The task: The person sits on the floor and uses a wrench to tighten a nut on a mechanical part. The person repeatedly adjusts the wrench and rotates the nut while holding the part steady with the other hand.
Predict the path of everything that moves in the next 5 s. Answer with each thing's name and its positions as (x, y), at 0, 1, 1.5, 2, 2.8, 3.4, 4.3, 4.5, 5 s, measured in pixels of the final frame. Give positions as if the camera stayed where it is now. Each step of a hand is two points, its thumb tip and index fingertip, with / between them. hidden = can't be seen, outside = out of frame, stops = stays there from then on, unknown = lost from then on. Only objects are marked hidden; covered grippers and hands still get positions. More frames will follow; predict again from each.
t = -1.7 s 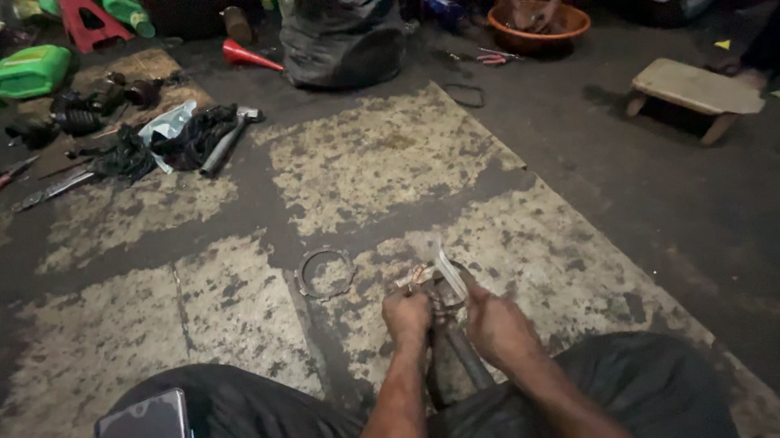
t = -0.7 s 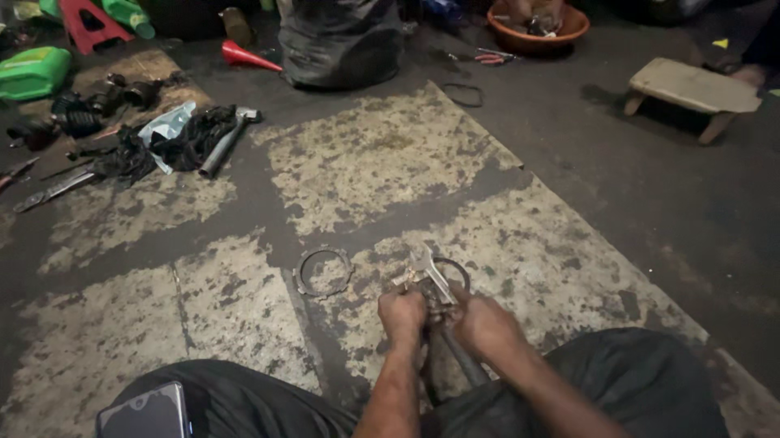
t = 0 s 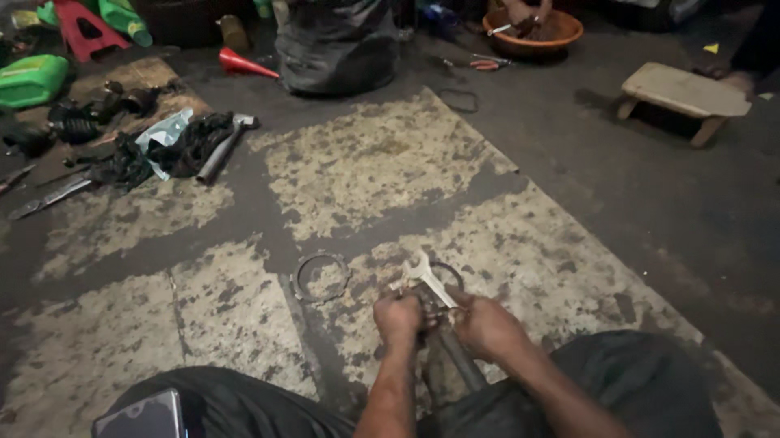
silver open-ended wrench: (439, 290) (447, 288) (437, 291) (448, 266) (448, 246) (433, 286) (442, 289) (449, 252) (433, 292)
right hand: (462, 304)/(455, 281) (467, 312)/(462, 288) (460, 308)/(453, 283) (470, 301)/(470, 276) (466, 290)/(465, 269) (456, 303)/(449, 271) (458, 310)/(457, 278) (458, 299)/(455, 272) (460, 320)/(453, 292)

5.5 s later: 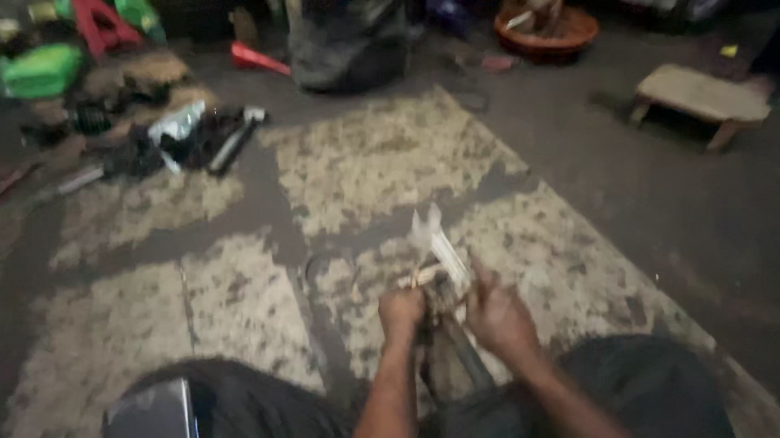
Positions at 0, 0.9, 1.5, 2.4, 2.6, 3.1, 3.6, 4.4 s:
silver open-ended wrench: (450, 262) (469, 236) (448, 279) (451, 261) (443, 282) (447, 280) (456, 248) (458, 251)
right hand: (468, 293)/(471, 256) (473, 286)/(479, 247) (464, 299)/(463, 265) (474, 300)/(467, 267) (467, 308)/(458, 276) (462, 302)/(459, 272) (472, 299)/(465, 262) (470, 297)/(466, 265)

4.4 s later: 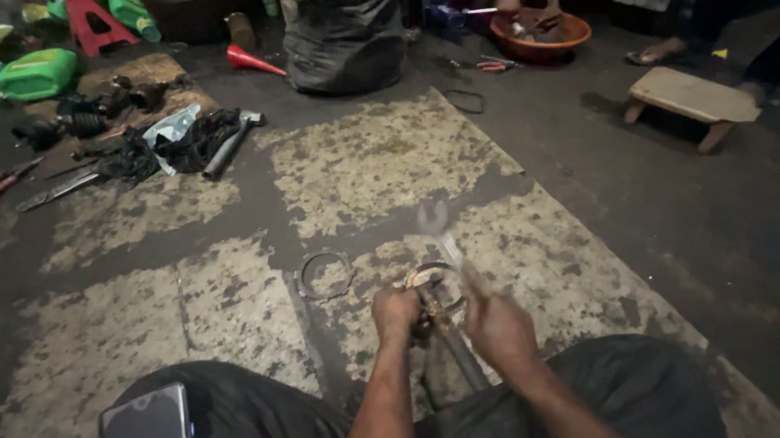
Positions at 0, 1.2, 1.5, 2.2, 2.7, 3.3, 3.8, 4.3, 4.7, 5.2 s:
silver open-ended wrench: (455, 255) (451, 264) (455, 250) (440, 289) (448, 272) (449, 263) (441, 294) (442, 295) (436, 290) (451, 252)
right hand: (467, 302)/(463, 269) (468, 305)/(464, 273) (472, 287)/(475, 267) (462, 315)/(456, 284) (465, 305)/(461, 270) (461, 304)/(457, 269) (461, 314)/(456, 287) (465, 325)/(456, 286) (461, 318)/(449, 284) (470, 302)/(466, 266)

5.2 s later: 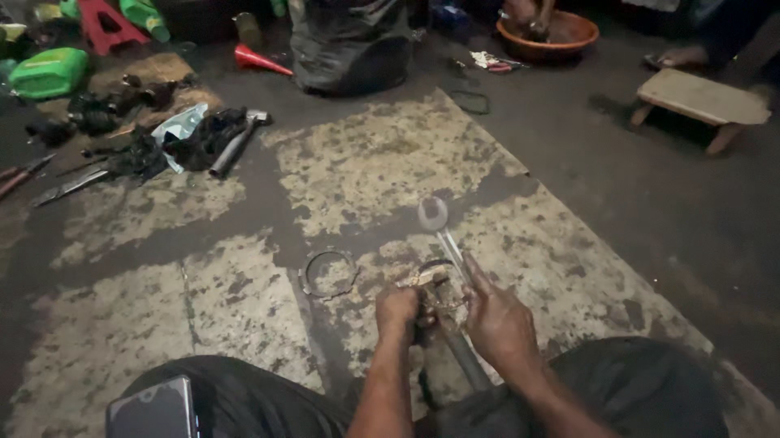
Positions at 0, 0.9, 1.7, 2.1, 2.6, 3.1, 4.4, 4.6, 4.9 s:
silver open-ended wrench: (453, 253) (446, 280) (445, 291) (445, 288) (448, 268) (456, 254) (451, 278) (460, 253) (456, 258)
right hand: (473, 303)/(469, 266) (465, 307)/(461, 274) (472, 316)/(463, 283) (475, 312)/(468, 288) (468, 314)/(462, 285) (471, 297)/(469, 276) (468, 309)/(461, 277) (476, 299)/(473, 269) (473, 301)/(470, 273)

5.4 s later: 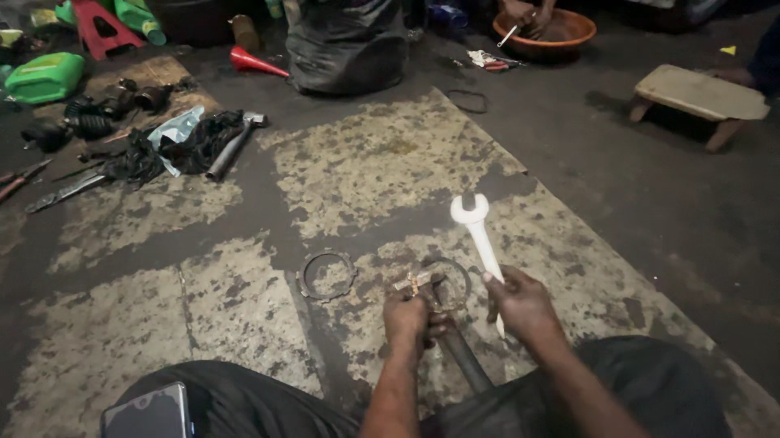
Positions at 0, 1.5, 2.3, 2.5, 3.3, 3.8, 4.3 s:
silver open-ended wrench: (486, 253) (444, 282) (447, 277) (458, 258) (451, 257) (448, 257) (437, 289)
right hand: (487, 281)/(489, 276) (459, 312)/(452, 283) (463, 306)/(453, 276) (477, 299)/(472, 271) (471, 307)/(465, 276) (468, 321)/(453, 283) (465, 327)/(452, 291)

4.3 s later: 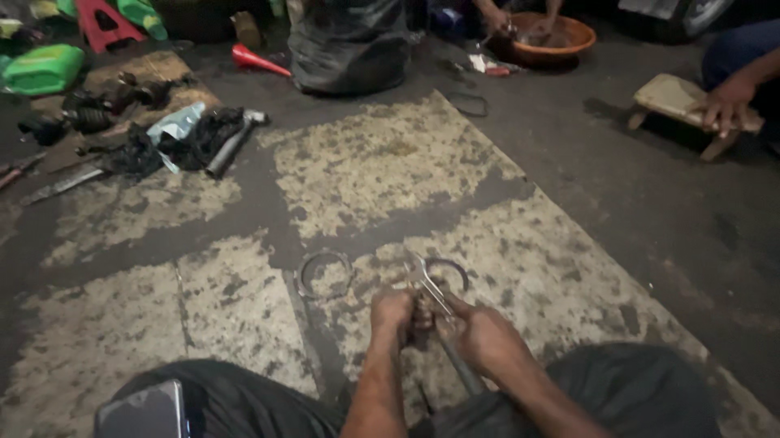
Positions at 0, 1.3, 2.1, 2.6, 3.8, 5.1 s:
silver open-ended wrench: (434, 290) (446, 253) (450, 252) (436, 287) (437, 290) (438, 283)
right hand: (461, 327)/(449, 291) (465, 296)/(462, 273) (465, 296)/(463, 257) (459, 318)/(454, 277) (463, 311)/(454, 279) (459, 311)/(452, 279)

